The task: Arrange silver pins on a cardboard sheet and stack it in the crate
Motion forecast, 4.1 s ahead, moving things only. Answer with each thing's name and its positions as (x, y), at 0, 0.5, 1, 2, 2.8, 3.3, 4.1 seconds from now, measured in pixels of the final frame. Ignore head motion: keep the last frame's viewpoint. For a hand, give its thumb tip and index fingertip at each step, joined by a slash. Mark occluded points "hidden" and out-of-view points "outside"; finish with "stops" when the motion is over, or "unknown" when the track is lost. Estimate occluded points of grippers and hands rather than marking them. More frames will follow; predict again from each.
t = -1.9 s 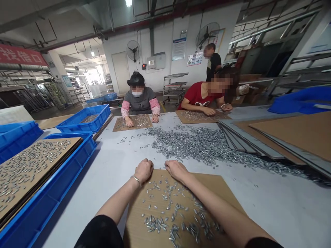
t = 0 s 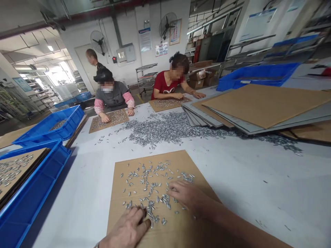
bunch of small silver pins: (154, 192) (155, 200) (154, 190) (153, 196) (157, 196) stops
left hand: (142, 229)/(151, 224) (144, 181)/(150, 179) (142, 226)/(149, 218) (125, 193)/(129, 192) (130, 203)/(136, 203) (121, 207)/(127, 207) (126, 227)/(132, 219)

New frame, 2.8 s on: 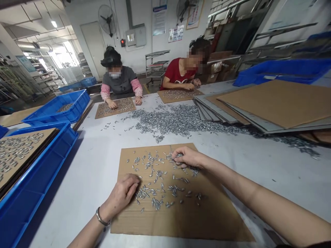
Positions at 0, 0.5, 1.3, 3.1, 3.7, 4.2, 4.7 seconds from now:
left hand: (136, 184)/(141, 185) (128, 186)/(132, 187) (132, 203)/(137, 197) (150, 159)/(154, 160) (130, 156)/(134, 158) (132, 170)/(136, 170) (140, 216)/(146, 211)
right hand: (173, 161)/(173, 159) (155, 169)/(151, 171) (177, 212)/(166, 219) (189, 168)/(183, 171) unknown

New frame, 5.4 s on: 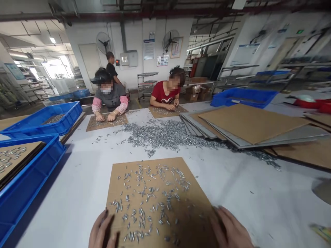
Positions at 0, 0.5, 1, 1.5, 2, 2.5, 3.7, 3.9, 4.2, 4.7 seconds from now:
brown cardboard sheet: (154, 203) (154, 189) (159, 194) stops
bunch of small silver pins: (151, 198) (149, 187) (155, 189) (152, 188) (150, 189) (154, 189) stops
left hand: (112, 230)/(112, 213) (113, 214)/(113, 205) (121, 227)/(126, 217) (118, 235)/(121, 235) (122, 235)/(123, 240) (117, 229)/(122, 235) (121, 226)/(125, 232) (120, 226)/(124, 230) (113, 221)/(115, 228) (112, 217)/(116, 222)
right hand: (209, 218)/(206, 207) (197, 201)/(195, 194) unknown

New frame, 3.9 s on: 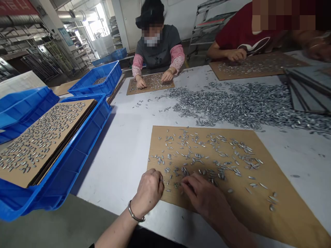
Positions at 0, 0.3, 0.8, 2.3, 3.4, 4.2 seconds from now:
left hand: (159, 181)/(163, 185) (153, 175)/(156, 181) (152, 172)/(156, 176) (152, 164)/(153, 169) (154, 169)/(155, 174) (149, 158)/(153, 159)
right hand: (183, 180)/(182, 186) (178, 183)/(178, 190) (176, 175)/(175, 182) (172, 164)/(173, 172) (164, 161)/(164, 166) (166, 158)/(167, 164)

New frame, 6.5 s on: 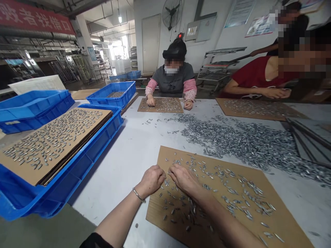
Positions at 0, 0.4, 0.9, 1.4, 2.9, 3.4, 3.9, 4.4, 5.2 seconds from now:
left hand: (164, 175)/(165, 180) (158, 175)/(160, 177) (160, 179)/(161, 182) (157, 175)/(160, 179) (165, 179)/(164, 186) (166, 181)/(166, 187) (161, 170)/(160, 175) stops
right hand: (171, 171)/(171, 175) (175, 172)/(175, 176) (172, 177)/(172, 181) (169, 180)/(168, 183) (175, 180)/(176, 188) (196, 195)/(195, 202) (182, 179)/(180, 184) (187, 182)/(188, 190) (172, 190)/(169, 194)

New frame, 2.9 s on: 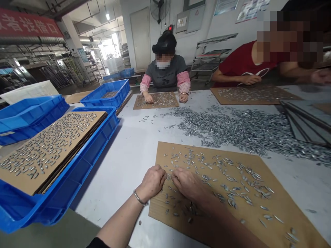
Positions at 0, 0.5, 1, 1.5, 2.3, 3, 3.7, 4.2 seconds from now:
left hand: (165, 175)/(165, 182) (166, 176)/(166, 182) (160, 166)/(160, 172) (160, 167)/(161, 173) (160, 169)/(161, 173) (165, 186)/(167, 192) (164, 183)/(164, 191) (178, 193)/(178, 197)
right hand: (175, 175)/(176, 182) (196, 188)/(196, 194) (181, 173)/(180, 178) (186, 176)/(188, 184) (172, 185)/(171, 189) (200, 198)/(201, 209) (201, 199)/(199, 209) unknown

